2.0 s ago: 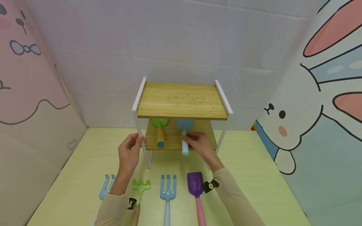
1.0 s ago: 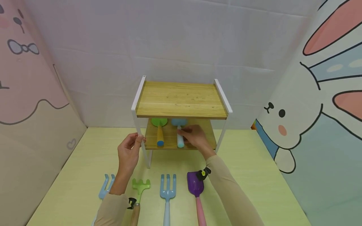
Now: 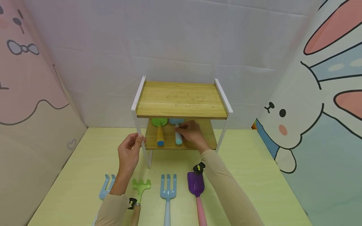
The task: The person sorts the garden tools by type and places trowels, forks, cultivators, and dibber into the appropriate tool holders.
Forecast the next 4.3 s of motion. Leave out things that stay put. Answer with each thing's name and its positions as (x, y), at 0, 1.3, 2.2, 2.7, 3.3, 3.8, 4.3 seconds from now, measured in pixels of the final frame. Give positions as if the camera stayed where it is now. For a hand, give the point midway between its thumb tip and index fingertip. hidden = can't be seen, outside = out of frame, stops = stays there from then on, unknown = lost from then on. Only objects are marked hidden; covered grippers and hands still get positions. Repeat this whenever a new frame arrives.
right hand: (175, 129) (176, 127) (182, 130) (185, 133) (189, 139) (192, 144) (195, 151)

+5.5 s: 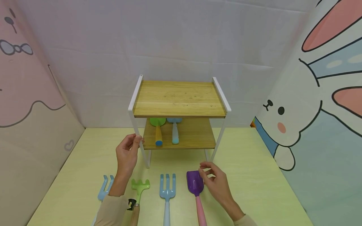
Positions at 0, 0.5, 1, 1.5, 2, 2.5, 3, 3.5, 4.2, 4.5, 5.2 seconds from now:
right hand: (198, 168) (199, 175) (199, 182) (199, 189) (198, 195) (196, 198) (196, 203) stops

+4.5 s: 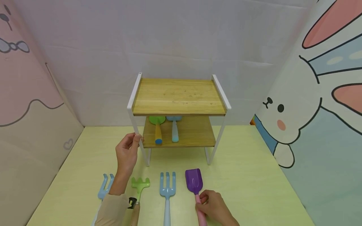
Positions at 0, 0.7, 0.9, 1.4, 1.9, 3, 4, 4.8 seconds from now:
purple shovel with pink handle: (196, 194) (197, 195) (197, 195) (197, 193) (199, 190) (199, 188) (199, 177) (199, 163)
right hand: (197, 204) (198, 202) (197, 203) (198, 202) (199, 199) (199, 197) (199, 185) (199, 171)

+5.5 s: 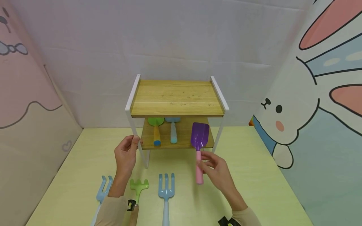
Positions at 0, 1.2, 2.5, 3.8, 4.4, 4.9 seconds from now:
purple shovel with pink handle: (199, 151) (196, 137) (191, 129) stops
right hand: (198, 158) (195, 142) (189, 133) (189, 130) (190, 128) (191, 127)

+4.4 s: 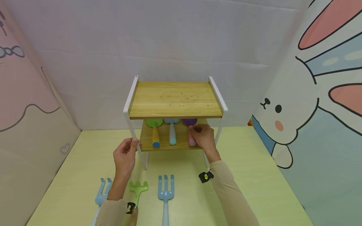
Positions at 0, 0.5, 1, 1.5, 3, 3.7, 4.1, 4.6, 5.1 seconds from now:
left hand: (137, 140) (137, 141) (137, 141) (136, 141) (136, 143) (136, 143) (135, 143) (135, 144) (135, 149)
right hand: (189, 129) (190, 128) (191, 127) (192, 128) (213, 141) stops

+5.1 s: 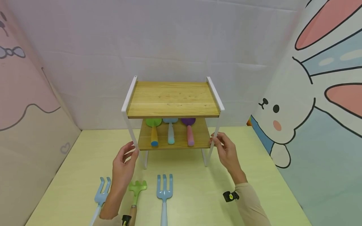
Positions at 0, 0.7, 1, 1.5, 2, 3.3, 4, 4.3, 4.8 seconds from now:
left hand: (135, 146) (143, 162) (146, 168) (150, 176) (155, 188) (164, 206) stops

